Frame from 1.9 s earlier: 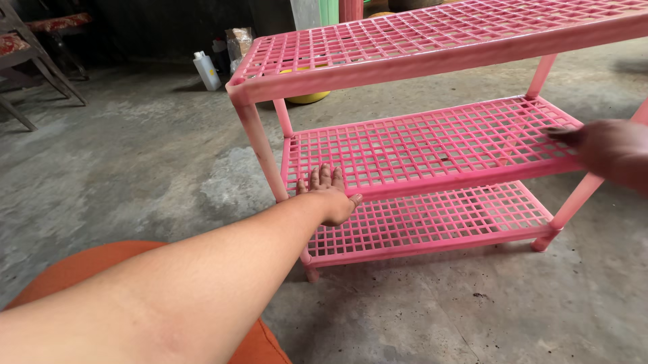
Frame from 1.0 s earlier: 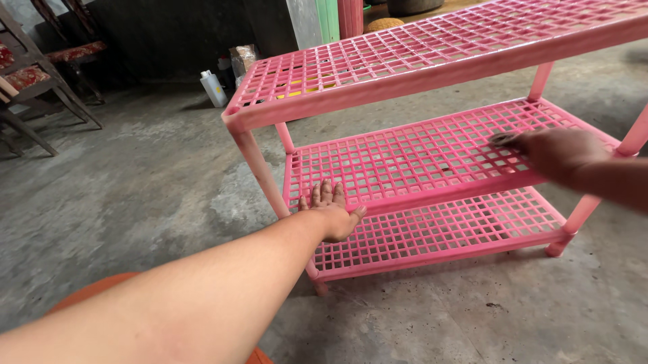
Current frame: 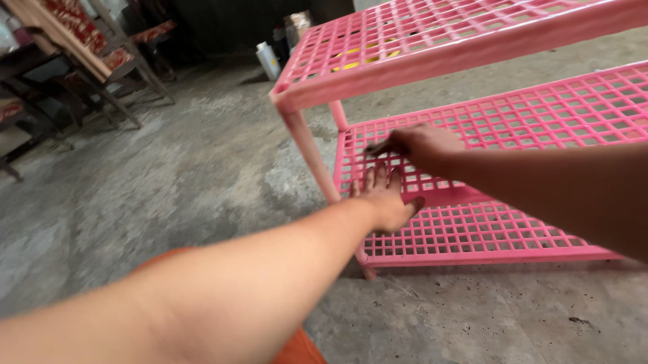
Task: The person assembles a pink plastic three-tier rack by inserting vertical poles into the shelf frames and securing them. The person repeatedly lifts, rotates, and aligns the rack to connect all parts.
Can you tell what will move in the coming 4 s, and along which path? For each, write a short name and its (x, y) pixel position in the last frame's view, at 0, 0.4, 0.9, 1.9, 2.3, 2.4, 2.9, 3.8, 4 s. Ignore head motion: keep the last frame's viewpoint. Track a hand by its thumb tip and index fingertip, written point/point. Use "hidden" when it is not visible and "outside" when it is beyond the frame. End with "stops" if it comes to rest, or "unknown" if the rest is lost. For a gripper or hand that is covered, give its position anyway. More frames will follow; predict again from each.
pink plastic three-tier rack: (496, 131) (482, 139) (462, 135) (526, 131) (528, 131) (529, 133) (541, 130) (604, 91) (595, 91)
dark brown cleaning rag: (383, 148) (371, 156) (352, 150) (360, 176) (372, 190) (425, 180) (572, 161) outside (625, 226)
left hand: (422, 202)/(394, 168) (344, 187)/(336, 182) (349, 177)/(350, 175) (340, 187)/(338, 171) (342, 186)/(338, 168) (343, 186)/(340, 173) (361, 186)/(358, 176) (423, 72)/(386, 86) (413, 67)/(393, 95)
right hand: (394, 146)/(391, 143) (382, 161)/(369, 158) (350, 155)/(349, 158) (343, 153)/(351, 168) (393, 197)/(377, 191) (444, 183)/(411, 175) (605, 183)/(554, 147) outside (617, 180)/(623, 171)

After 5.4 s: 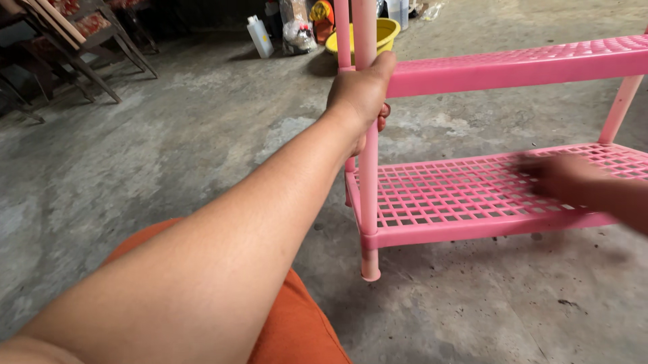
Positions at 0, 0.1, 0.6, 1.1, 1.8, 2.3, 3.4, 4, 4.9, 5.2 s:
pink plastic three-tier rack: (506, 81) (510, 79) (514, 71) (524, 80) (547, 66) (549, 69) (558, 71) (548, 70) (493, 89) (477, 111)
dark brown cleaning rag: (535, 172) (600, 172) (410, 128) (413, 156) (418, 208) (525, 197) (426, 206) (455, 212) (544, 155) (579, 153)
left hand: (394, 56)/(387, 81) (396, 53)/(388, 76) (429, 11)/(408, 37) (407, 21)/(402, 35) (390, 42)/(384, 65) (378, 54)/(373, 77) (386, 62)/(382, 86) (388, 78)/(386, 106) (464, 135)/(367, 135) (538, 213)/(463, 194)
right hand: (534, 185)/(511, 170) (557, 184)/(549, 169) (421, 144)/(409, 129) unknown

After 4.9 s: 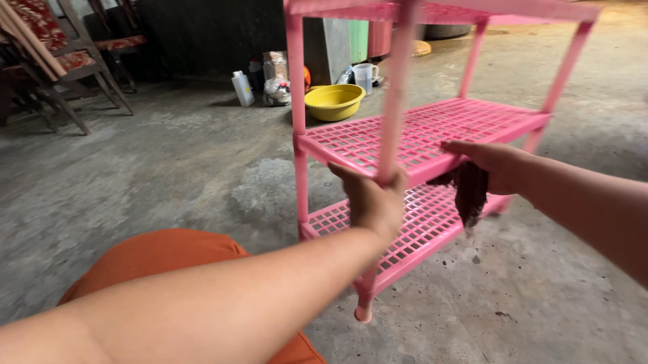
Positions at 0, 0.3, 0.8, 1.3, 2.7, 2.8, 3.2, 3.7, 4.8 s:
pink plastic three-tier rack: (425, 136) (417, 154) (488, 166) (468, 163) (388, 166) (384, 165) (383, 168) (381, 165) (396, 92)
dark brown cleaning rag: (468, 190) (494, 191) (596, 136) (642, 138) (491, 196) (480, 198) (452, 205) (584, 310) hidden
left hand: (402, 166)/(331, 164) (458, 228)/(408, 218) (412, 212)/(388, 216) (413, 134)/(411, 123) (445, 281)/(430, 207) (442, 278)/(428, 206) (441, 271)/(427, 206) (442, 253)/(440, 189) unknown
right hand: (444, 145)/(448, 166) (461, 152)/(467, 173) (551, 136)/(542, 148) (599, 106)/(585, 100) (475, 205)/(486, 175) (467, 212)/(473, 197) (457, 218)/(454, 210) (547, 261)/(569, 255) (449, 107)/(494, 121)

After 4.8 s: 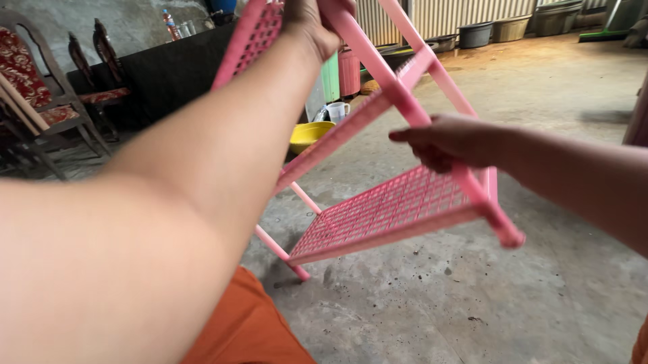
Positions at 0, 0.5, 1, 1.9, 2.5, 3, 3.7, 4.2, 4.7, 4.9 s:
pink plastic three-tier rack: (349, 131) (331, 126) (325, 127) (330, 122) (294, 146) (269, 179) (264, 180) (267, 178) (266, 175) (269, 173)
right hand: (393, 139)/(428, 147) (354, 122)/(384, 119) (353, 117)/(382, 119) (456, 153)/(472, 153) (407, 129)/(436, 119) (371, 146)/(398, 132) (388, 129)/(401, 124) (393, 125)/(409, 119) (386, 120)/(398, 113) (385, 123)/(387, 86)

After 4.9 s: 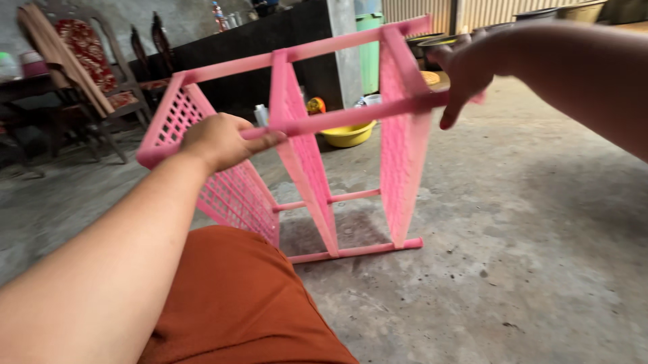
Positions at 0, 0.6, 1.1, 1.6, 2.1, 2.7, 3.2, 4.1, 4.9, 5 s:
pink plastic three-tier rack: (304, 162) (389, 173) (437, 169) (432, 171) (436, 169) (436, 174) (433, 172) (387, 152) (413, 178) (408, 179)
left hand: (283, 142)/(255, 144) (394, 89)/(353, 88) (441, 73)/(403, 85) (438, 78)/(401, 88) (436, 83)/(418, 59) (434, 84)/(405, 80) (345, 139)/(300, 105) (363, 40)/(366, 14) (393, 214)/(374, 214) (388, 190)/(382, 197)
right hand: (425, 116)/(429, 76) (447, 86)/(469, 69) (485, 84)/(509, 75) (471, 75)/(516, 68) (479, 78)/(508, 69) (468, 76)/(490, 74) (460, 70)/(490, 69) (505, 137)/(506, 142) (543, 207)/(550, 216) (541, 207)/(550, 216)

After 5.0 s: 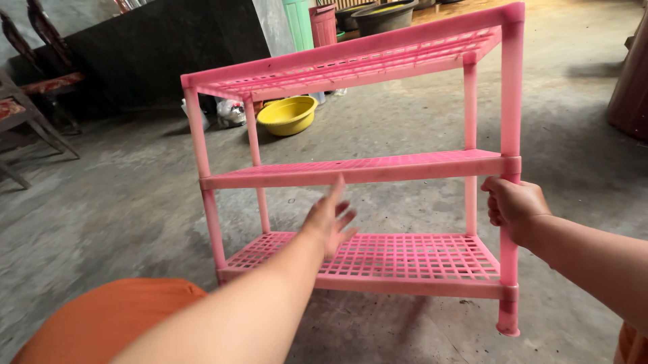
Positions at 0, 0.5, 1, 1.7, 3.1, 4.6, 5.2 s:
pink plastic three-tier rack: (359, 169) (359, 169) (363, 170) (374, 175) (359, 216) (355, 204) (356, 208)
left hand: (340, 185)/(336, 191) (346, 161)/(350, 164) (345, 162)/(353, 169) (428, 235)/(415, 232) (374, 253)/(352, 262) (354, 245)/(344, 240) (371, 259)/(364, 251)
right hand: (487, 184)/(495, 193) (491, 168)/(491, 173) (485, 90)/(495, 96) (461, 113)/(464, 128) (446, 227)/(437, 202) (446, 213)/(461, 210) (426, 243)/(439, 231)

